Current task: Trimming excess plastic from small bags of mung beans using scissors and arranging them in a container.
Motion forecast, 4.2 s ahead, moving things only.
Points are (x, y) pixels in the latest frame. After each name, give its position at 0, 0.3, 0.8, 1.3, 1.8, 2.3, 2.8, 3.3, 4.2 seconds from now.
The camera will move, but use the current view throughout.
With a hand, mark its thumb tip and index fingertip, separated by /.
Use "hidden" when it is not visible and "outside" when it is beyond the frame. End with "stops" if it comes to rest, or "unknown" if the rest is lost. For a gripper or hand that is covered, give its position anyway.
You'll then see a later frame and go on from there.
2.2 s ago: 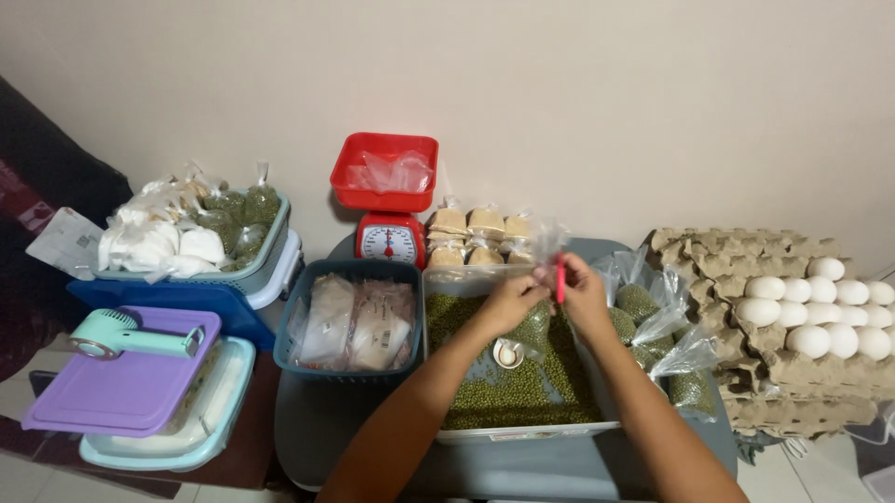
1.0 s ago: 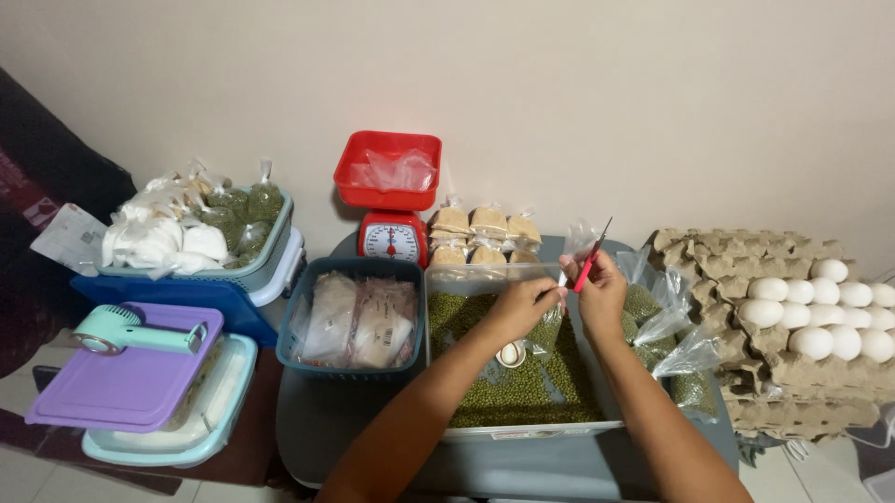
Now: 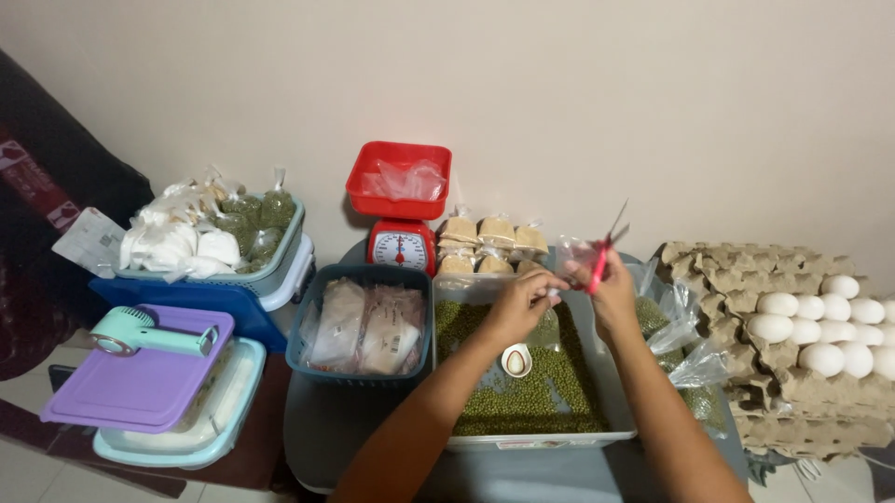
red-handled scissors: (604, 254) (612, 233) (601, 220) (621, 292) (597, 287) (594, 286) (595, 287) (603, 277) (555, 283)
small bag of mung beans: (544, 326) (546, 328) (546, 317) (541, 317) (549, 328) (549, 328) (547, 329) (535, 304) (531, 295)
clear plastic offcut: hidden hidden hidden hidden hidden hidden hidden (527, 221) (411, 137)
left hand: (555, 300)/(565, 292) (557, 305)/(568, 290) (546, 289)/(561, 266) (554, 290)/(558, 252) (556, 311)/(567, 263) (556, 310)/(569, 263) (556, 309)/(569, 262) (543, 286)/(537, 234) (404, 163)/(408, 149)
right hand: (563, 263)/(582, 245) (566, 240)/(579, 236) (567, 233)/(576, 224) (624, 310)/(635, 315) (602, 312)/(609, 308) (599, 309)/(606, 307) (601, 311)/(611, 310) (578, 306)/(583, 289) (532, 307)/(544, 289)

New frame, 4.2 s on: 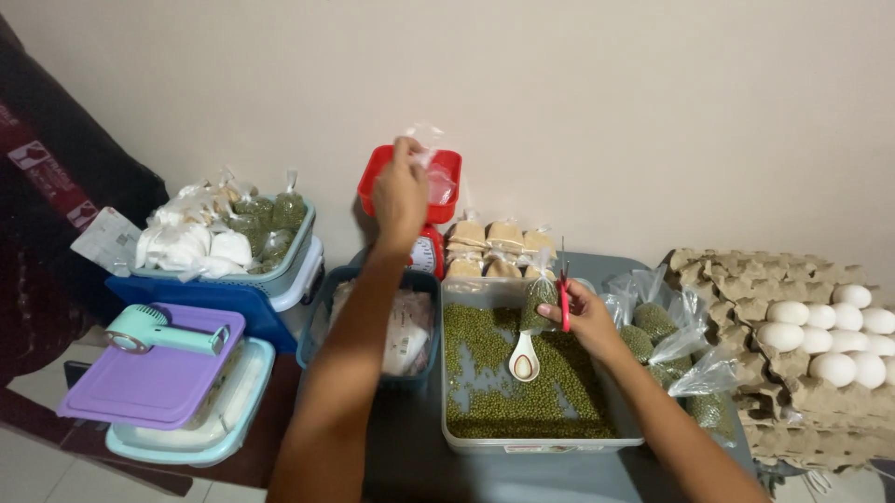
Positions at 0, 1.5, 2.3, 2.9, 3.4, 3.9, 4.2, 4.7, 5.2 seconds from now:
red-handled scissors: (564, 289) (568, 297) (556, 308) (553, 313) (549, 316) (546, 320) (542, 324) (530, 323) (637, 298)
small bag of mung beans: (538, 300) (520, 291) (276, 183) (280, 215) (274, 222) (271, 237) (270, 236) hidden hidden
left hand: (415, 168)/(419, 154) (514, 278)/(521, 264) (290, 185)/(273, 164) (287, 215)/(281, 197) (288, 209)/(279, 203) (311, 221)/(281, 198) (312, 223)/(276, 197) (328, 156)/(297, 120) (593, 294)/(606, 270)
right hand: (539, 313)/(552, 295) (543, 309)/(551, 297) (542, 326)/(542, 312) (540, 333)/(539, 319) (537, 337)/(535, 323) (534, 340)/(534, 331) (530, 344)/(530, 328) (522, 339)/(525, 316) (619, 320)/(629, 296)

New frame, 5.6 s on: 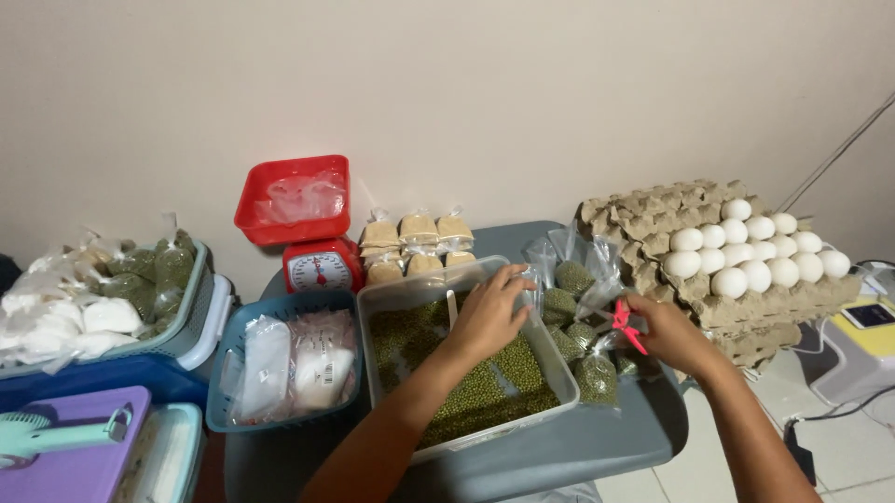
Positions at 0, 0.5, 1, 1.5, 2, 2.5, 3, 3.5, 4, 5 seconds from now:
red-handled scissors: (621, 320) (626, 318) (566, 213) (495, 212) (472, 226) (474, 196) (536, 211) (522, 275) (514, 273) (524, 267)
small bag of mung beans: (596, 377) (600, 362) (527, 307) (468, 297) (470, 314) (472, 322) (464, 316) (477, 327) (477, 330) (471, 317)
left hand: (529, 312)/(534, 293) (581, 355)/(585, 331) (529, 281)/(512, 259) (480, 278)/(464, 265) (482, 282)/(498, 282) (483, 287)/(495, 280) (463, 288)/(472, 253) (481, 306)/(480, 253) (481, 313)/(486, 258) (469, 296)/(466, 240)
right hand: (621, 346)/(612, 323) (619, 344)/(616, 339) (532, 257)/(540, 230) (474, 244)/(482, 224) (474, 263)/(465, 235) (471, 226)/(462, 202) (537, 243)/(544, 233) (529, 304)/(544, 289) (517, 297)/(524, 289) (523, 290)/(530, 283)

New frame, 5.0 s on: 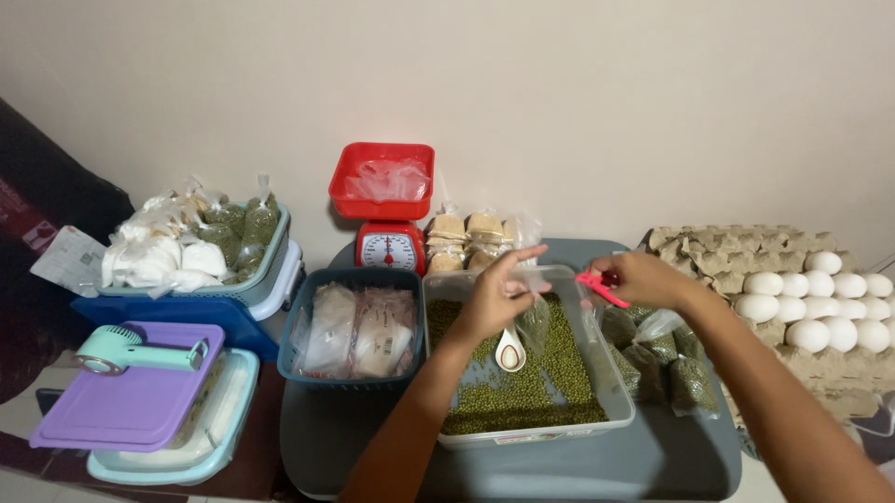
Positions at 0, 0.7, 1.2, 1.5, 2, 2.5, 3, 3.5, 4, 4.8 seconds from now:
red-handled scissors: (590, 281) (548, 273) (542, 281) (547, 274) (546, 272) (540, 280) (522, 292) (521, 296) (519, 297) (513, 302)
small bag of mung beans: (534, 319) (509, 281) (506, 291) (508, 286) (505, 284) (494, 284) (306, 219) (253, 222) (253, 228) (247, 235)
clear plastic offcut: (526, 233) (464, 167) (380, 160) (372, 158) (371, 165) hidden hidden hidden hidden hidden
left hand: (535, 298)/(542, 243) (476, 201)/(478, 201) (391, 174)/(380, 175) (380, 158)/(380, 156) (515, 304)/(527, 277) (512, 303)/(517, 268) (330, 232)/(320, 201) (251, 230)/(249, 211) (254, 245)/(270, 226) (301, 244)/(252, 221)
right hand: (586, 302)/(593, 298) (515, 294)/(532, 273) (510, 304)/(528, 280) (512, 296)/(530, 276) (511, 290)/(517, 268) (509, 306)/(515, 275) (508, 318)/(512, 295) (513, 318)/(508, 302) (509, 320)/(506, 304) (506, 325)/(503, 306)

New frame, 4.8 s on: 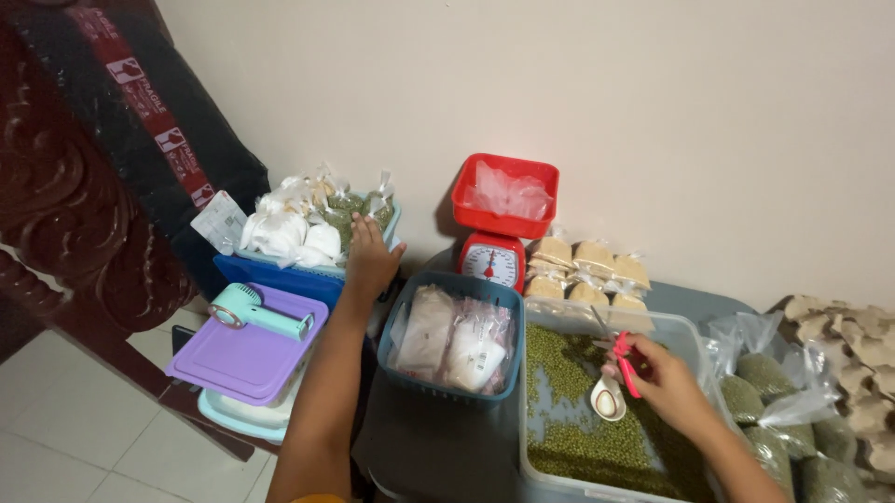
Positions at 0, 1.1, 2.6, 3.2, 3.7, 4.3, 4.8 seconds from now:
red-handled scissors: (620, 349) (781, 416) (689, 282) (708, 294) (711, 292) (754, 297) (744, 276)
small bag of mung beans: hidden (739, 454) (627, 343) (639, 360) (641, 368) (637, 379) (650, 369)
left hand: (406, 245)/(367, 216) (637, 290)/(632, 240) (654, 294)/(658, 299) (671, 319)/(674, 330) (670, 329)/(676, 337) (667, 343)/(686, 341) (663, 353)/(692, 331)
right hand: (608, 373)/(606, 351) (761, 446)/(784, 433) (645, 284)/(668, 285) (665, 286)/(690, 290) (667, 283)/(690, 288) (707, 279)/(728, 289) (688, 274)/(717, 275)

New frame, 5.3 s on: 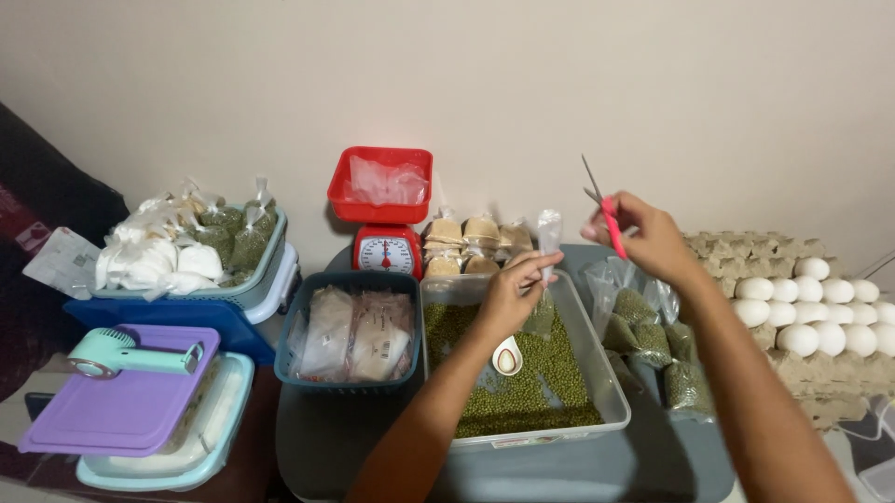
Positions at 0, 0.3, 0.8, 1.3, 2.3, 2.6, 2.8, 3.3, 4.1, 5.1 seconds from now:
red-handled scissors: (607, 211) (627, 278) (597, 286) (596, 287) (613, 262) (559, 271) (549, 265) (545, 272) (556, 269) (535, 283)
small bag of mung beans: (538, 314) (543, 315) (549, 326) (549, 328) (534, 300) (514, 277) (503, 277) (504, 282) (508, 283) (270, 211)
clear plastic offcut: hidden hidden hidden hidden (525, 217) (493, 191) (465, 168) (390, 134) hidden hidden
left hand: (542, 285)/(561, 256) (543, 291)/(560, 253) (552, 309)/(570, 263) (553, 308)/(572, 265) (533, 276)/(536, 217) (514, 249)/(503, 197) (469, 202)/(475, 185) (379, 155)/(384, 152) (516, 281)/(524, 257) (283, 214)/(264, 184)
right hand: (579, 238)/(593, 223) (620, 300)/(633, 298) (601, 309)/(610, 305) (600, 309)/(609, 306) (587, 276)/(590, 277) (525, 296)/(540, 267) (514, 285)/(528, 265) (508, 294)/(524, 272) (519, 283)/(533, 267) (513, 295)/(524, 281)

